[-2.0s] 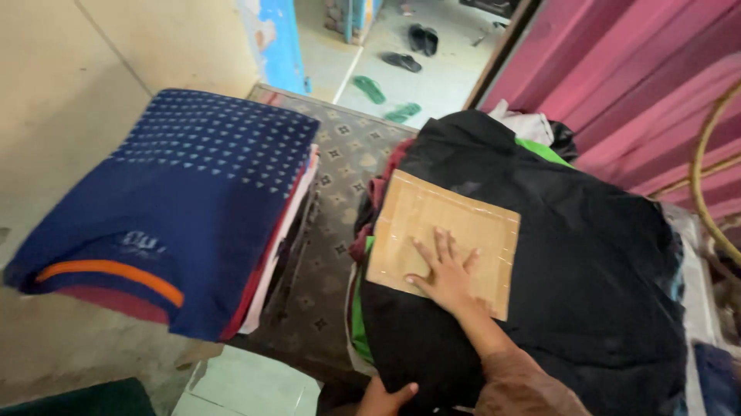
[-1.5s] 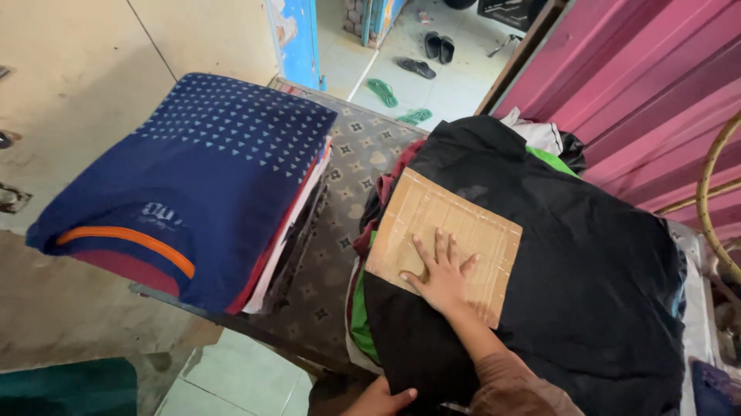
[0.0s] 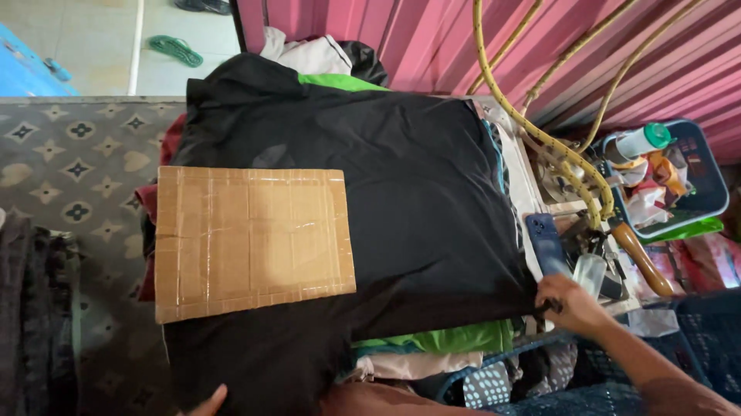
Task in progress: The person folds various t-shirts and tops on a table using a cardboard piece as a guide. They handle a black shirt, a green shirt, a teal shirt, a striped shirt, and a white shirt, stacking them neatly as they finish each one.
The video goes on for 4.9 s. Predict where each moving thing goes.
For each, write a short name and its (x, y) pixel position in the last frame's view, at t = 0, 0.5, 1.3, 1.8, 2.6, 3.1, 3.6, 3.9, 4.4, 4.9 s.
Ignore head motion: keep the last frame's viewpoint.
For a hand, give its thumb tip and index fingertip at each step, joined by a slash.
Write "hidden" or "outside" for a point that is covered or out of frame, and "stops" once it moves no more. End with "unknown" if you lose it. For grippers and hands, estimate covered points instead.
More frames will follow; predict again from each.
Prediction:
black Facebook t-shirt: (376, 220) (353, 183) (345, 160) (345, 157) (342, 210) (335, 217) (334, 216) (308, 213) (289, 218) (251, 237)
right hand: (545, 308)/(537, 297) (478, 227)/(487, 201) (440, 97)/(433, 81) (448, 109)/(451, 98) (482, 182)/(486, 177) (476, 175)/(487, 164) (478, 192)/(494, 179) (419, 187)/(429, 164) (393, 207)/(410, 195) (277, 254)/(263, 225)

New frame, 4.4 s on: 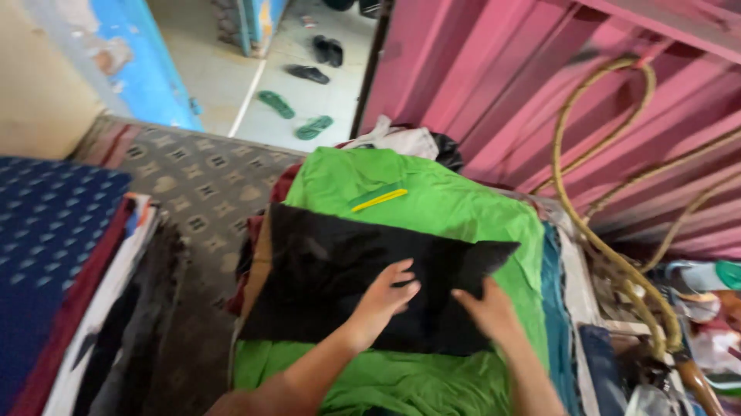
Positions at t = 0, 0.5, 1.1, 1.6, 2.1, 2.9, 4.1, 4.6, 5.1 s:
taped cardboard folding guide: (258, 266) (258, 266) (258, 266) (264, 284) (269, 300) (381, 216) hidden (78, 141) (135, 141)
black Facebook t-shirt: (359, 283) (331, 295) (338, 285) (346, 294) (348, 284) (370, 308) (7, 262) (75, 280) (37, 284)
left hand: (410, 288)/(407, 265) (293, 275)/(294, 240) (304, 265)/(288, 230) (305, 214)/(307, 205) (312, 228)/(303, 221) (330, 229)/(322, 226) outside outside (81, 279)/(31, 209)
right hand: (454, 295)/(470, 286) (349, 317)/(345, 288) (324, 329)/(318, 293) (286, 355)/(291, 302) (316, 332)/(311, 296) (428, 269)/(416, 263) (84, 140)/(75, 141) (148, 183)/(140, 185) (128, 128)/(138, 135)

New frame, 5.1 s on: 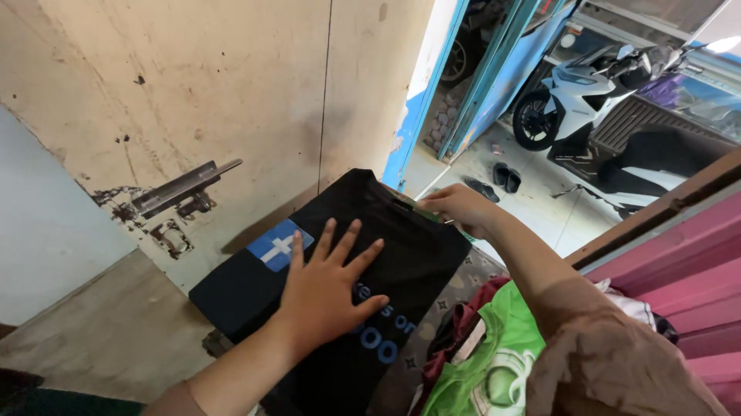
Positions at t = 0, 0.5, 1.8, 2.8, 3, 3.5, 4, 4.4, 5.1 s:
taped cardboard folding guide: (421, 210) (545, 128) outside outside outside (492, 394) (463, 368) (455, 363) (436, 336)
black Facebook t-shirt: (342, 283) (287, 291) (266, 269) (266, 269) (266, 269) (266, 269) (266, 269) (266, 269) hidden
green Guava t-shirt: (498, 358) (498, 358) (547, 389) (569, 390) (567, 411) outside outside outside outside
left hand: (381, 301)/(379, 239) (361, 345)/(359, 277) (426, 299)/(414, 298) (453, 318)/(458, 311) (405, 357)/(403, 329) outside outside outside outside
right hand: (424, 201)/(420, 205) (624, 126)/(626, 110) outside outside outside outside/(462, 390) (431, 402)/(428, 366) outside outside

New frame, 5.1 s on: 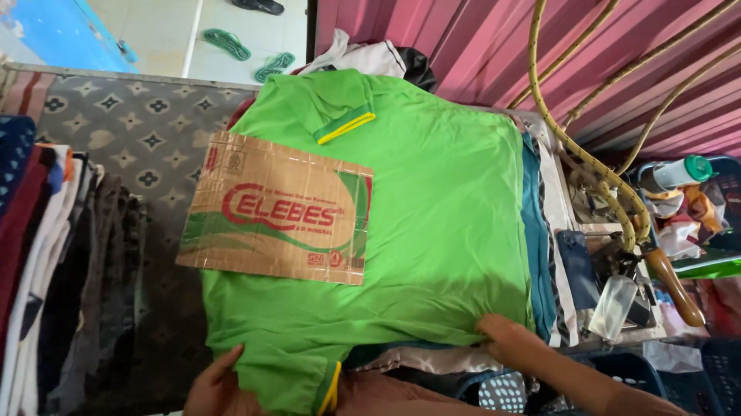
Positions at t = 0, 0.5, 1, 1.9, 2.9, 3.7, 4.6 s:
green Guava t-shirt: (394, 225) (391, 205) (388, 212) (384, 208) (373, 228) (365, 226) (354, 224)
left hand: (239, 346)/(277, 328) (304, 227)/(300, 199) (280, 194)/(261, 154) (268, 103)/(287, 90) (247, 193)/(245, 202) (253, 185)/(249, 191) (359, 234)/(364, 193)
right hand: (490, 344)/(480, 328) (505, 245)/(506, 225) (485, 249)/(482, 230) (493, 136)/(496, 123) (517, 266)/(521, 260) (503, 210)/(516, 203) (449, 238)/(461, 209)

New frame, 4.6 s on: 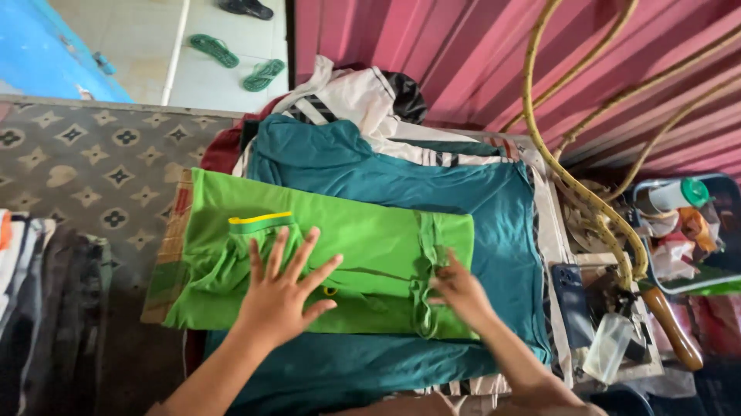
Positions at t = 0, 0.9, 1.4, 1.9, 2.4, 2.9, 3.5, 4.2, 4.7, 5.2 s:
taped cardboard folding guide: (169, 252) (169, 252) (261, 236) (355, 220) (359, 198) (250, 160) outside outside outside outside
green Guava t-shirt: (336, 260) (270, 258) (291, 259) (332, 266) (330, 280) (291, 256) outside outside outside outside
left hand: (332, 301)/(336, 256) (215, 248)/(227, 236) (252, 196)/(235, 180) (199, 206)/(228, 213) (277, 282)/(239, 262) (156, 388)/(149, 389) outside outside outside unknown
right hand: (438, 282)/(450, 248) (285, 302)/(275, 267) (215, 320)/(200, 288) (425, 287)/(406, 249) (368, 225)/(370, 218) (317, 189)/(309, 161) outside outside outside outside

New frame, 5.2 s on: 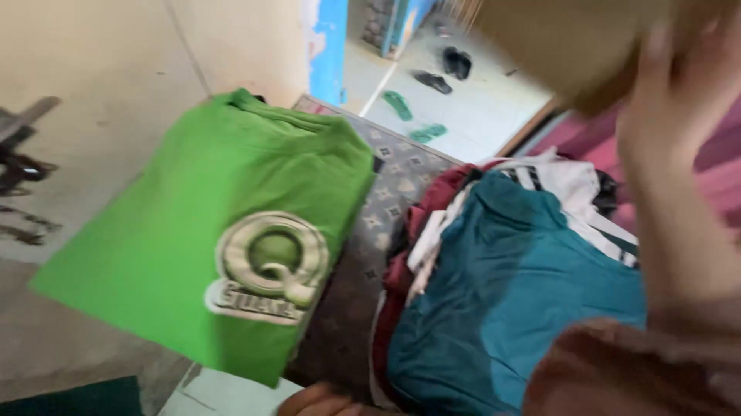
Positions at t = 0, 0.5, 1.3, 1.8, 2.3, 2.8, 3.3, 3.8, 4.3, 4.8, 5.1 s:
taped cardboard folding guide: (585, 46) (513, 359) (489, 347) (489, 347) (489, 347) (509, 325) (481, 289) stops
teal t-shirt: (509, 295) (570, 305) (540, 293) (545, 303) (597, 277) (585, 345) (604, 319) (613, 350) (600, 356) (600, 343) (578, 312)
right hand: (648, 63)/(644, 60) (576, 399)/(575, 389) (699, 328)/(710, 333) (734, 349)/(736, 353) (627, 354)/(636, 349) (574, 342)/(580, 335) (539, 308)/(548, 303) outside/(583, 412) outside outside outside

